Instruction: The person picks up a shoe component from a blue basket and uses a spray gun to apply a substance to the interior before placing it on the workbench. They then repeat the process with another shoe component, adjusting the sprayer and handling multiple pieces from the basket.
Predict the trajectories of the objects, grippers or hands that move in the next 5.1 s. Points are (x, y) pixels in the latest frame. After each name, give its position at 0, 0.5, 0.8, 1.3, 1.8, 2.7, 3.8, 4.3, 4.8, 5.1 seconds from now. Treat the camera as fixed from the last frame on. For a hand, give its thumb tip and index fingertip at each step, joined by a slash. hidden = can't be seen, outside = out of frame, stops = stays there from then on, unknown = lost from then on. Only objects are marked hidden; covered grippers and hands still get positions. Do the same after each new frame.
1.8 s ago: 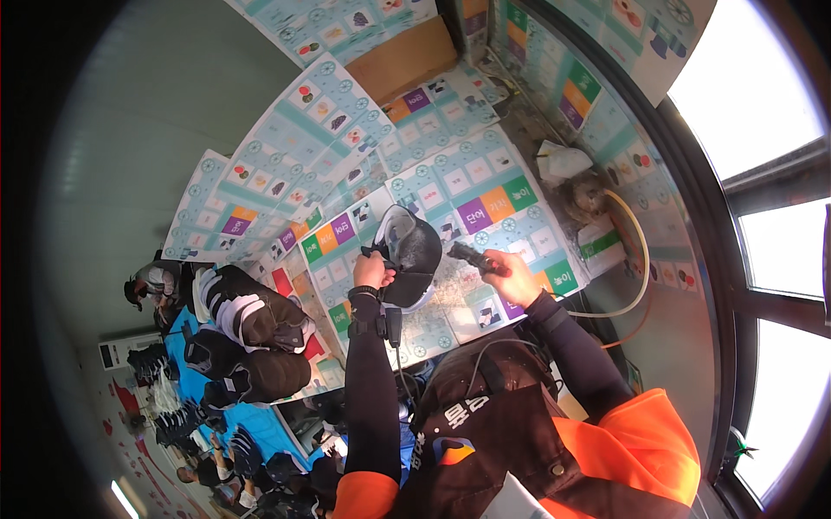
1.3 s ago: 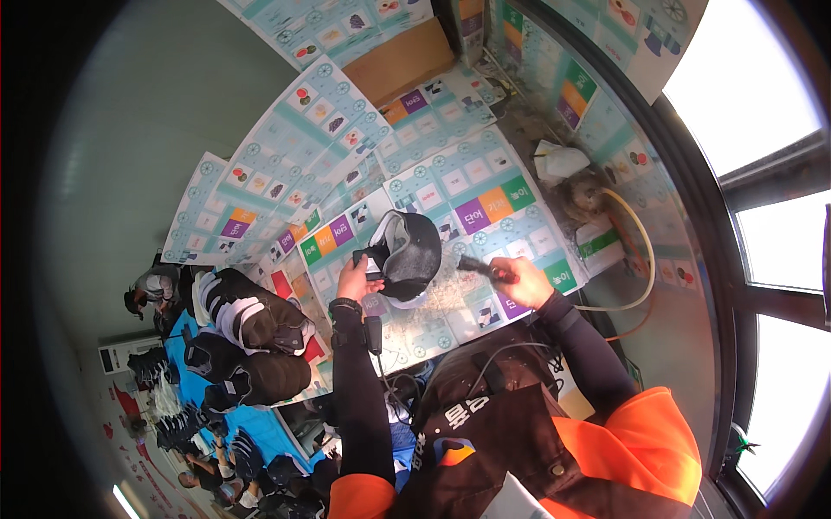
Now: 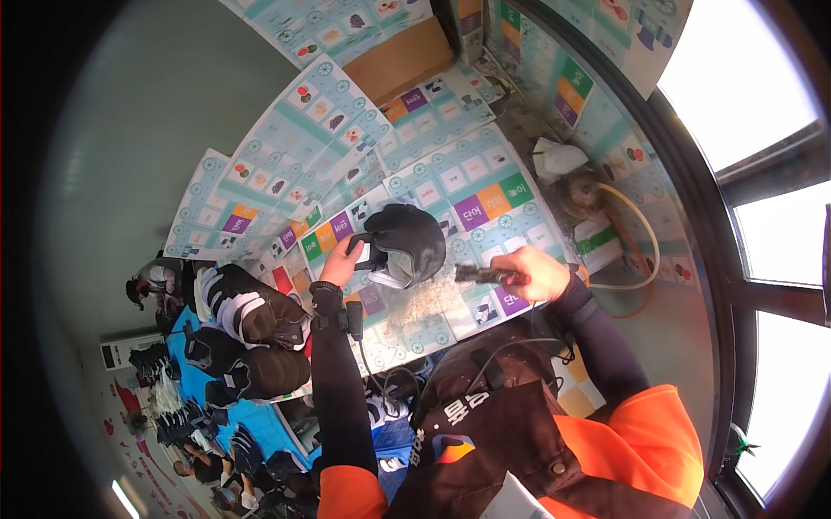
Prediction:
black spray gun with hoses: (483, 275) (474, 269) (485, 261) (492, 253) (508, 225) (508, 248) stops
black shoe upper with grey lining: (405, 244) (407, 250) (409, 252) (406, 253) (391, 304) hidden (281, 477) stops
left hand: (360, 244)/(363, 238) (376, 249)/(380, 239) (374, 250)/(379, 241) (372, 248)/(376, 240) (349, 316)/(350, 315) (228, 456)/(221, 445) (397, 397)/(401, 407) (409, 377)/(415, 371) (455, 433)/(452, 425) (306, 478)/(249, 448)
right hand: (507, 282)/(506, 274) (499, 273)/(495, 268) (503, 269)/(504, 263) (511, 266)/(514, 262) (521, 241)/(518, 232) (369, 280)/(367, 269) unknown

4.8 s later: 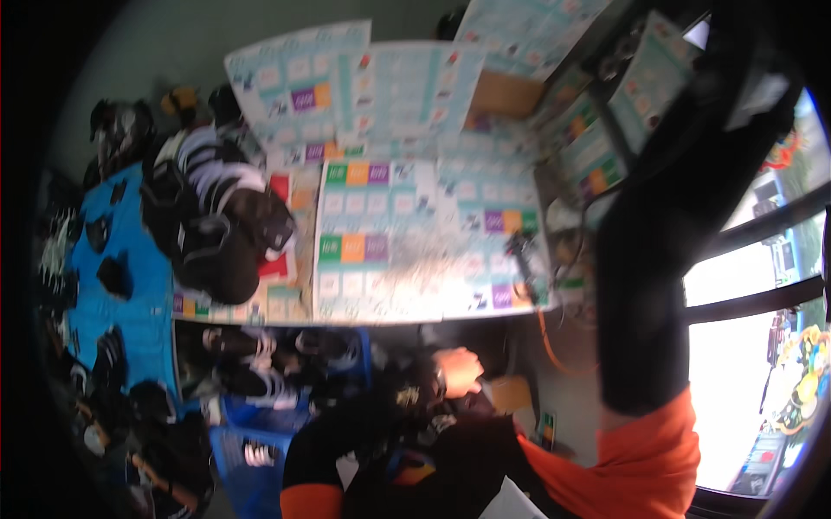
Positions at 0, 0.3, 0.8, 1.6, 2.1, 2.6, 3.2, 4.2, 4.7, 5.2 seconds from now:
left hand: (471, 382)/(468, 374) (485, 311)/(449, 222) (461, 216)/(451, 215) (536, 403)/(486, 398) (519, 437)/(462, 425) outside/(319, 512) outside/(265, 503) unknown

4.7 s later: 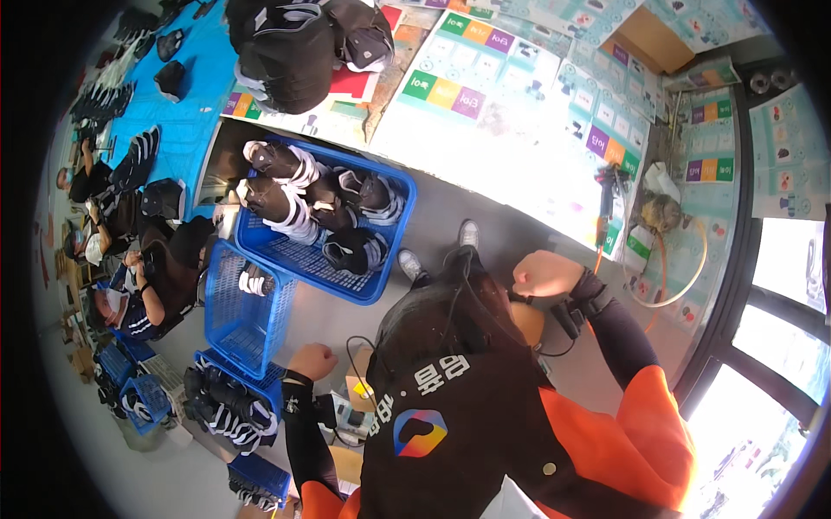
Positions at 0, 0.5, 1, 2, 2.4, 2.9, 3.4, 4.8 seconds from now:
left hand: (336, 358)/(328, 360) (404, 393)/(441, 387) (409, 341)/(425, 336) (447, 352)/(463, 346) (465, 350)/(474, 343) (465, 334)/(466, 322) (455, 335)/(455, 314) (428, 122)/(429, 132)
right hand: (516, 291)/(525, 289) (506, 343)/(483, 335) (497, 336)/(499, 332) (501, 358)/(499, 354) (562, 370)/(566, 362) (524, 343)/(504, 324) (486, 344)/(494, 333) unknown

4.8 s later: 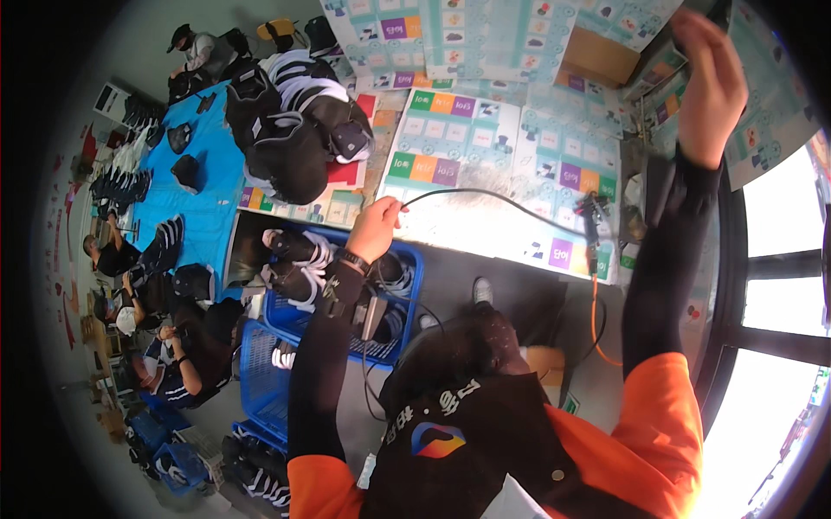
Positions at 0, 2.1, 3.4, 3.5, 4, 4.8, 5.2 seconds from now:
black shoe upper with white lining: hidden (335, 333) (362, 324) (360, 325) (315, 325) (333, 298) (382, 268)
stack of black shoe uppers: (372, 323) (372, 323) (359, 326) (356, 327) (297, 340) (307, 325) (349, 342)
left hand: (394, 206)/(398, 213) (339, 377)/(339, 387) (353, 343)/(351, 339) (350, 344)/(349, 341) (289, 341)/(286, 330) (290, 336)/(284, 324) (335, 363)/(336, 367)
right hand: (687, 39)/(679, 23) (397, 313)/(402, 303) (391, 321)/(401, 321) (389, 320)/(400, 320) (316, 323)/(290, 301) (326, 280)/(328, 282) (368, 258)/(367, 258)

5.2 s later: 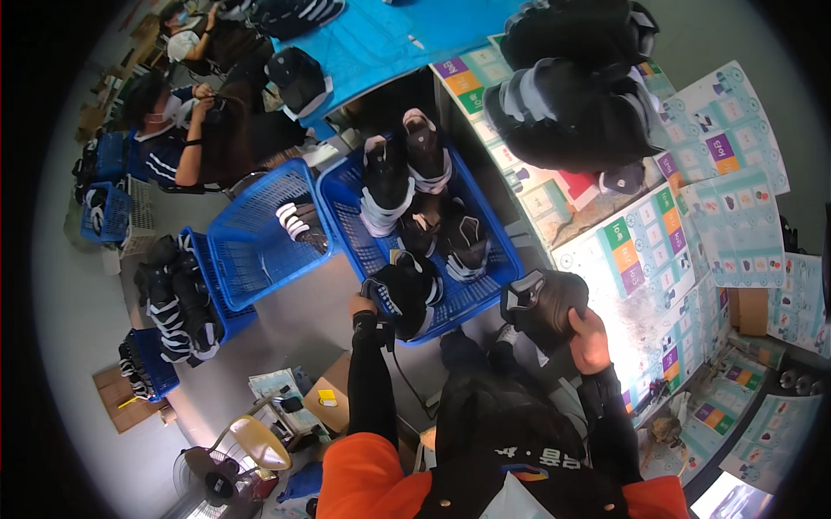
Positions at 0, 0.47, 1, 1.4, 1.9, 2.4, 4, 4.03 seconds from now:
black shoe upper with white lining: (545, 309) (510, 302) (528, 277) (553, 316) (556, 336) (561, 345) (577, 295) (591, 298)
stack of black shoe uppers: (404, 293) (416, 278) hidden hidden hidden hidden hidden hidden
left hand: (367, 293)/(362, 296) (413, 275)/(397, 265) (517, 303)/(531, 272) (558, 306)/(559, 275) (552, 334)/(552, 312) (549, 353)/(556, 331) (580, 285)/(592, 288) (587, 290)/(600, 293)
right hand: (570, 310)/(559, 301) (526, 303)/(520, 297) (549, 298)/(543, 297) (622, 306)/(626, 292) (625, 323)/(625, 322) (633, 337)/(632, 337) (636, 338)/(631, 333) (628, 340)/(622, 338)

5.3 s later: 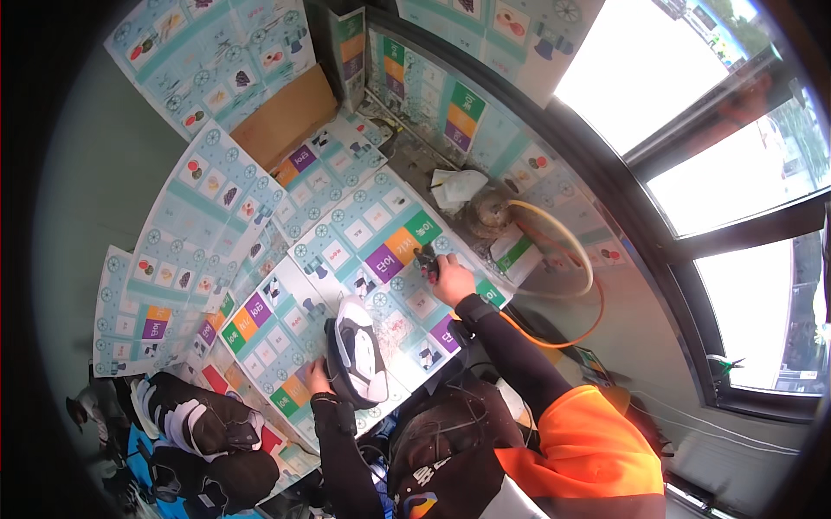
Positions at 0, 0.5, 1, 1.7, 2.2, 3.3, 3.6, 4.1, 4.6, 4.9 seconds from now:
black spray gun with hoses: (428, 262) (409, 336) (413, 349) (412, 358) (414, 351) (408, 342) (409, 341) (434, 330) (449, 309) (423, 325)
black shoe upper with white lining: (356, 353) (364, 338) (365, 338) (366, 339) (360, 347) (356, 318) (359, 322) (367, 328) (360, 314) (360, 333)
left hand: (323, 349)/(328, 349) (331, 338)/(330, 339) (330, 338)/(329, 339) (329, 338)/(329, 340) (327, 342)/(328, 341) (322, 318)/(321, 316) (331, 321)/(322, 315) (333, 309)/(337, 315) (327, 302)/(336, 307) (325, 315)/(331, 319)
right hand: (440, 275)/(442, 263) (427, 344)/(422, 342) (432, 351)/(429, 349) (423, 358)/(426, 357) (432, 351)/(432, 352) (424, 345)/(417, 345) (427, 346)/(421, 344) (438, 350)/(434, 341) (460, 331)/(444, 325) (440, 331)/(433, 328)

